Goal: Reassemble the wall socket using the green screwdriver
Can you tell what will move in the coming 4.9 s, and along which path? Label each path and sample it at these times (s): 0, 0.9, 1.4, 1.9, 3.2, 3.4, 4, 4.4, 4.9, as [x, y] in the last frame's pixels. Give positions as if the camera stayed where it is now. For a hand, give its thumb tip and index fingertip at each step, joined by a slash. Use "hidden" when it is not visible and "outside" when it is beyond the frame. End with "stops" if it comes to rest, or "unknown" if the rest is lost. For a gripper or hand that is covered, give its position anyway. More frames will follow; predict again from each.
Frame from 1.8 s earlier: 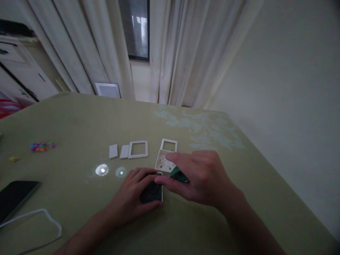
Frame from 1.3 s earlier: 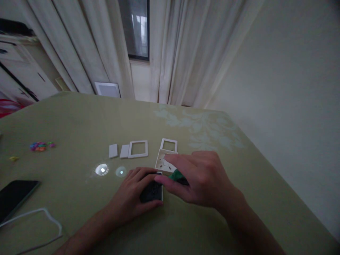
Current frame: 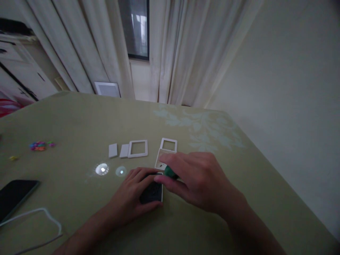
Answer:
green-handled screwdriver: [168, 172] [162, 174] [164, 167] [166, 165] [163, 180] [169, 168] [167, 174] [183, 172] [218, 150]
black switch mechanism in white box: [152, 190] [150, 186] [151, 186] [151, 186] [152, 190] [152, 189] [151, 189] [148, 194] [152, 201]
left hand: [158, 200]/[162, 178] [157, 192]/[158, 175] [157, 191]/[158, 174] [157, 192]/[158, 174] [159, 198]/[162, 178] [159, 198]/[160, 177] [160, 199]/[161, 178] [150, 215]/[158, 180] [123, 159]/[124, 155]
right hand: [158, 179]/[159, 165] [159, 185]/[143, 156] [163, 175]/[153, 145] [156, 172]/[157, 155] [161, 188]/[152, 178] [160, 176]/[163, 162] [158, 187]/[162, 168] [189, 163]/[200, 150] [224, 151]/[228, 160]

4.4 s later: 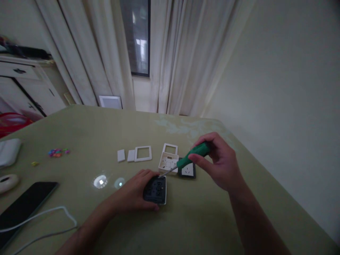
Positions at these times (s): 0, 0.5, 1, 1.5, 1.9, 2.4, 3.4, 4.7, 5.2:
green-handled screwdriver: [184, 162] [212, 151] [213, 152] [211, 151] [211, 151] [210, 152] [207, 153] stops
black switch mechanism in white box: [155, 191] [158, 196] [158, 196] [158, 196] [158, 196] [158, 196] [164, 196] [172, 215] [172, 215]
white switch rocker: [131, 156] [132, 158] [151, 189] [153, 193] [153, 192] [154, 191] [158, 190] [163, 208] [163, 208]
white switch rocker: [121, 155] [121, 155] [121, 155] [121, 155] [121, 155] [121, 155] [121, 155] [121, 174] [170, 201]
left hand: [157, 211]/[162, 179] [130, 163]/[130, 160] [148, 191]/[150, 177] [150, 201]/[154, 185] [149, 197]/[155, 185] [148, 199]/[156, 189] [150, 194]/[158, 186] [125, 179]/[124, 172] [170, 211]/[176, 197]
right hand: [188, 155]/[195, 146] [217, 152]/[222, 160] [217, 152]/[220, 158] [215, 153]/[217, 156] [216, 152]/[218, 157] [214, 153]/[216, 157] [213, 153]/[213, 155] [213, 152]/[215, 157] unknown

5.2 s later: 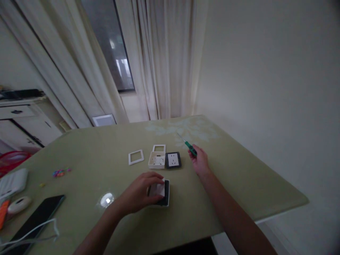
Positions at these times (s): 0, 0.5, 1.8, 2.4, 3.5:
white switch rocker: [160, 189] [159, 193] [159, 195] [215, 151] [215, 151]
left hand: [159, 195]/[163, 184] [159, 200]/[163, 190] [158, 204]/[161, 188] [159, 210]/[164, 193] [141, 165]/[138, 159]

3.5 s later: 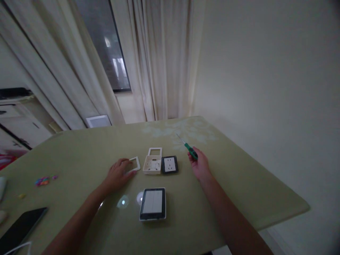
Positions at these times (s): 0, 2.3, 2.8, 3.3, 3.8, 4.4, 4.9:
green-handled screwdriver: [188, 147] [208, 140] [176, 154] [182, 153] [183, 153] [183, 153] [179, 154]
white square cover frame: [132, 166] hidden [212, 156] stops
white socket back box: [152, 165] [152, 165] [149, 180] [151, 186] stops
black and white socket module: [169, 165] [169, 165] [169, 165] [177, 160] [175, 156] stops
left hand: [136, 169]/[133, 163] [214, 166]/[215, 156] [147, 192]/[147, 169] [151, 162]/[152, 163] [155, 157]/[154, 160] [140, 162]/[143, 163] [139, 165]/[141, 166]
right hand: [191, 146]/[193, 149] [208, 146]/[214, 141] [170, 162]/[168, 157] [172, 166]/[176, 153] [175, 161]/[177, 150] [174, 164]/[176, 152] [173, 163]/[175, 155]

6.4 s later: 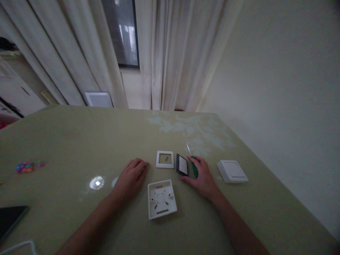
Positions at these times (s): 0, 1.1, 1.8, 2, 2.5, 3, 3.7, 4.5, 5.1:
green-handled screwdriver: [192, 159] [169, 172] [172, 175] [172, 175] [174, 175] [174, 174] [179, 172] [178, 168] [178, 169]
black and white socket module: [183, 165] [162, 196] [164, 200] [164, 199] stops
small metal screw: hidden [144, 167] [144, 167] [144, 167] [144, 167] [144, 167] [147, 177] [153, 195] hidden
left hand: [147, 168]/[150, 167] [154, 224]/[155, 178] [156, 226]/[157, 186] [155, 221]/[156, 185] [150, 215]/[155, 184] [151, 214]/[152, 181] [141, 174]/[142, 176] [149, 194]/[155, 196] [151, 200]/[156, 201]
right hand: [181, 176]/[187, 157] [166, 219]/[164, 180] [167, 229]/[167, 184] [168, 226]/[167, 182] [171, 223]/[168, 181] [170, 222]/[168, 179] [175, 176]/[173, 173] [178, 174]/[176, 172] [178, 174]/[176, 172]

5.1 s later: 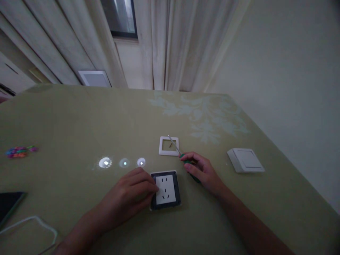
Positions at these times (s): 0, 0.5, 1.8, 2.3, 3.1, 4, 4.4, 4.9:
green-handled screwdriver: [184, 158] [184, 157] [172, 135] [174, 133] [172, 137] [173, 140] [170, 144] [170, 144]
black and white socket module: [165, 190] [165, 190] [167, 191] [166, 187] [166, 191] [168, 192] [168, 192] [170, 196]
left hand: [153, 191]/[160, 192] [152, 188]/[157, 193] [160, 213]/[164, 177] [159, 205]/[162, 171] [157, 208]/[165, 172] [160, 212]/[167, 180] [163, 212]/[166, 179] [162, 215]/[169, 176]
right hand: [184, 164]/[181, 161] [184, 164]/[182, 161] [181, 146]/[169, 144] [182, 143]/[173, 141] [180, 148]/[169, 146] [182, 149]/[170, 141] [178, 153]/[167, 147] [178, 153]/[167, 146]

